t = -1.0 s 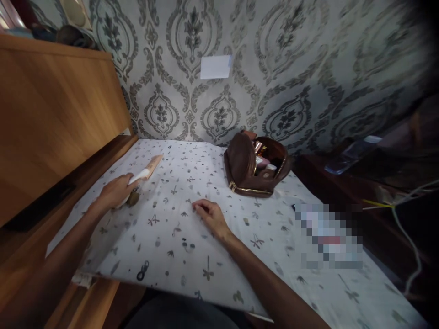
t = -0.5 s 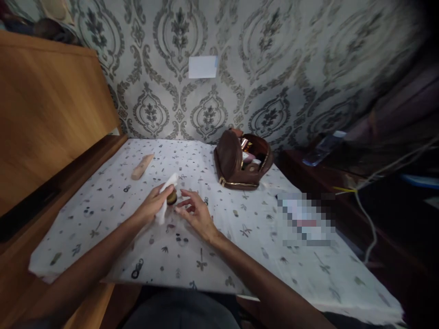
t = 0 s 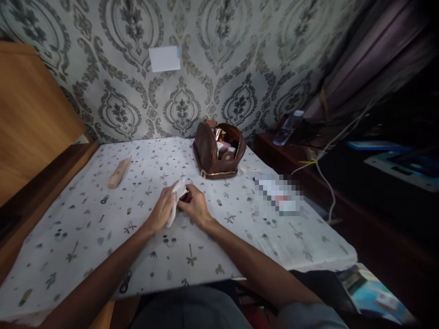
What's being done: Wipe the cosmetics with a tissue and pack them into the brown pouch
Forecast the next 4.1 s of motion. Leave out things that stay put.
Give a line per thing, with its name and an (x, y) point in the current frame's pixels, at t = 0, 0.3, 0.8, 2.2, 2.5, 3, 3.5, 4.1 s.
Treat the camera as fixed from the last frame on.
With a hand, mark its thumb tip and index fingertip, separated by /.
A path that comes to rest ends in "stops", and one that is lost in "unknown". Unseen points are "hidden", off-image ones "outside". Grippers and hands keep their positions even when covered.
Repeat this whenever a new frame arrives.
white tissue: (176, 200) (179, 199) (170, 198) (171, 201) (164, 204) (169, 196) (178, 190) (218, 167)
small round jar with black lid: (184, 196) (182, 203) (178, 198) (176, 203) (172, 201) (175, 197) (182, 191) (228, 173)
left hand: (174, 193)/(180, 185) (179, 196)/(181, 193) (167, 188)/(172, 189) (170, 191)/(173, 192) (165, 189)/(168, 188) (173, 196)/(175, 185) (172, 201)/(177, 187) (214, 164)/(219, 165)
right hand: (177, 200)/(178, 193) (174, 206)/(173, 202) (169, 205)/(174, 194) (173, 199)/(171, 192) (176, 195)/(170, 192) (179, 190)/(173, 194) (186, 187)/(181, 187) (229, 176)/(223, 167)

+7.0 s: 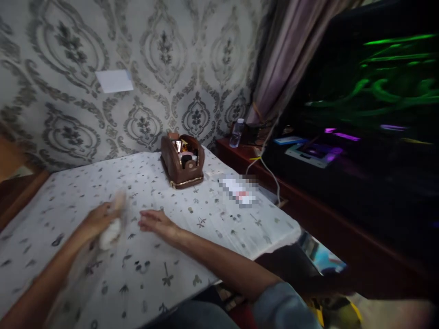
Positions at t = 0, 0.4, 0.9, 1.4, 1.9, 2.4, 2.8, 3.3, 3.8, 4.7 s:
white tissue: (110, 234) (137, 252) (158, 212) (127, 219) (122, 219) (154, 232) (125, 228) (116, 221) (147, 236) (115, 220)
beige cosmetic tube: (118, 205) (147, 222) (139, 210) (148, 219) (148, 219) (125, 219) (146, 220) (141, 219) (119, 220) (138, 219)
left hand: (118, 208)/(113, 209) (136, 223)/(138, 214) (160, 226)/(164, 210) (132, 200)/(134, 207) (126, 195)/(124, 207) (164, 211)/(161, 216) (128, 207)/(130, 214) (118, 200)/(116, 212) (160, 225)/(153, 220) (120, 200)/(119, 206)
right hand: (137, 217)/(137, 214) (146, 219)/(143, 206) (155, 231)/(153, 211) (154, 226)/(154, 217) (155, 224)/(156, 219) (158, 222)/(159, 217) (154, 225)/(157, 220) (153, 224)/(151, 216) (149, 220)/(154, 223) (150, 224)/(150, 213)

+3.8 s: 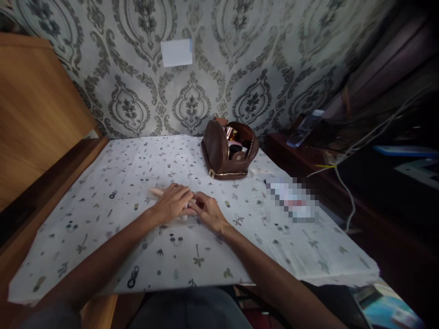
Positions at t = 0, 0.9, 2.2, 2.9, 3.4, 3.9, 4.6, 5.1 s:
white tissue: (184, 216) (156, 192) (159, 191) (166, 194) hidden hidden (202, 186) (217, 165)
beige cosmetic tube: (161, 194) (176, 197) (177, 194) (182, 193) (181, 182) (191, 160) (197, 156) (239, 147)
left hand: (198, 210)/(191, 203) (164, 176)/(161, 181) (167, 175)/(163, 181) (171, 176)/(170, 181) unknown
right hand: (189, 202)/(192, 206) (188, 206)/(189, 195) (190, 206)/(189, 196) (192, 200)/(191, 193) (190, 195)/(190, 194) (205, 187)/(202, 187) (206, 183)/(203, 188) (244, 169)/(236, 173)

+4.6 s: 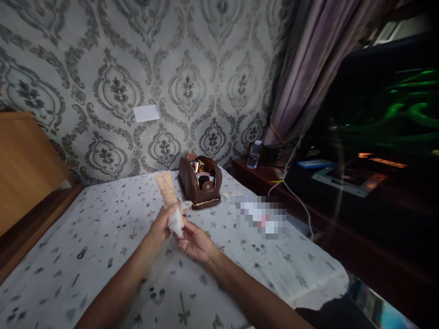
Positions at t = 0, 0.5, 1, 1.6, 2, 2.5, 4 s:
white tissue: (176, 220) (187, 198) (200, 173) (201, 169) (198, 166) (198, 166) (197, 171)
beige cosmetic tube: (168, 193) (198, 181) (223, 163) (204, 162) (203, 165) (206, 164) (203, 168)
left hand: (178, 203)/(180, 206) (194, 192)/(193, 202) (203, 166)/(203, 168) (197, 164)/(197, 165) stops
right hand: (180, 216)/(178, 223) (205, 199)/(202, 203) (232, 169)/(229, 180) (208, 165)/(210, 171) (206, 172)/(209, 168) (212, 167)/(212, 165) (211, 175)/(208, 173)

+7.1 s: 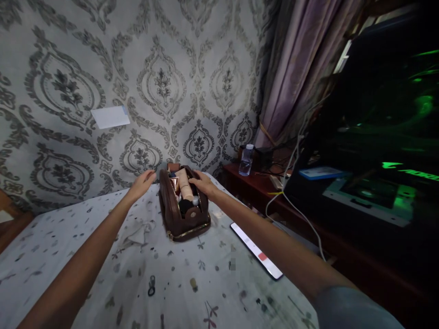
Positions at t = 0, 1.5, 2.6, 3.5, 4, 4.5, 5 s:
beige cosmetic tube: (185, 186) (184, 178) (180, 176) (184, 183) (182, 180) (181, 177) (181, 175)
left hand: (156, 175)/(157, 174) (194, 204)/(193, 189) (170, 173)/(172, 167) (172, 177)/(172, 169) (176, 175)/(173, 169) (175, 176)/(173, 169) (166, 165)/(164, 167)
right hand: (189, 180)/(186, 171) (191, 177)/(184, 170) (172, 183)/(177, 171) (179, 182)/(178, 185) unknown

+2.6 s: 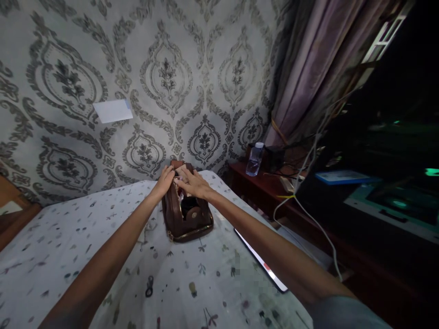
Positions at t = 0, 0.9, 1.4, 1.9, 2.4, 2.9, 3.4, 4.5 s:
left hand: (173, 171)/(176, 165) (175, 175)/(176, 167) (178, 173)/(176, 166) (178, 174)/(176, 166) (169, 162)/(167, 164) unknown
right hand: (174, 181)/(181, 169) (182, 180)/(180, 184) unknown

